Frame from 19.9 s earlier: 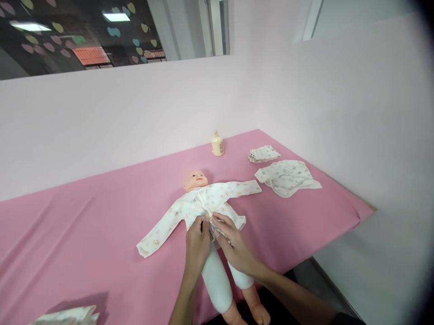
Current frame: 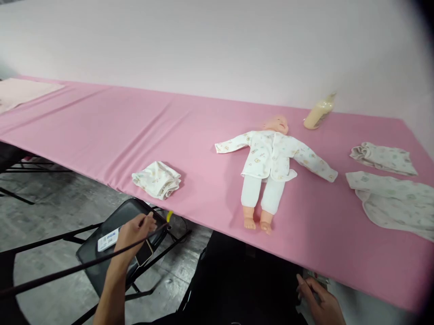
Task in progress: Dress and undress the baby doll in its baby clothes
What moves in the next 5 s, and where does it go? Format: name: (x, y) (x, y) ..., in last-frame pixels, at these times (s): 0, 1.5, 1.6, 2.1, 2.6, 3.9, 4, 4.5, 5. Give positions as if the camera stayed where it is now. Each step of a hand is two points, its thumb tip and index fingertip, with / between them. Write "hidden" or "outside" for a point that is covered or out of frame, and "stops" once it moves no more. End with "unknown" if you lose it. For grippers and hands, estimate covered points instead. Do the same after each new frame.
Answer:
white printed baby pants: (157, 180) (226, 211) (231, 217) (244, 201) (224, 227) (280, 225) (294, 234) (254, 202) (268, 209)
right hand: (297, 281)/(301, 296) (247, 216)/(249, 218) (258, 209)/(256, 210) (306, 210)/(324, 202) (248, 228)/(236, 200) (364, 229)/(365, 235) (390, 223)/(395, 239) (374, 245)/(353, 205) (363, 260)/(363, 203)

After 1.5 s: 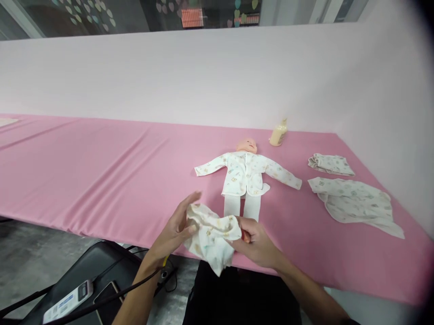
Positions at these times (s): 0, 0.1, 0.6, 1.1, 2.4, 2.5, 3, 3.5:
white printed baby pants: (212, 237) (217, 243) (226, 223) (211, 255) (258, 241) (270, 247) (233, 223) (245, 228)
left hand: (198, 224)/(197, 195) (205, 224)/(207, 203) (180, 194)/(185, 194) (218, 199)/(220, 208) (255, 230)/(248, 223) (255, 236)/(245, 235) (250, 173)/(239, 184) (303, 249)/(264, 221)
right hand: (227, 238)/(229, 240) (235, 230)/(234, 231) (270, 224)/(281, 214) (230, 250)/(215, 224) (298, 233)/(296, 238) (311, 225)/(314, 237) (297, 244)/(280, 218) (292, 257)/(284, 215)

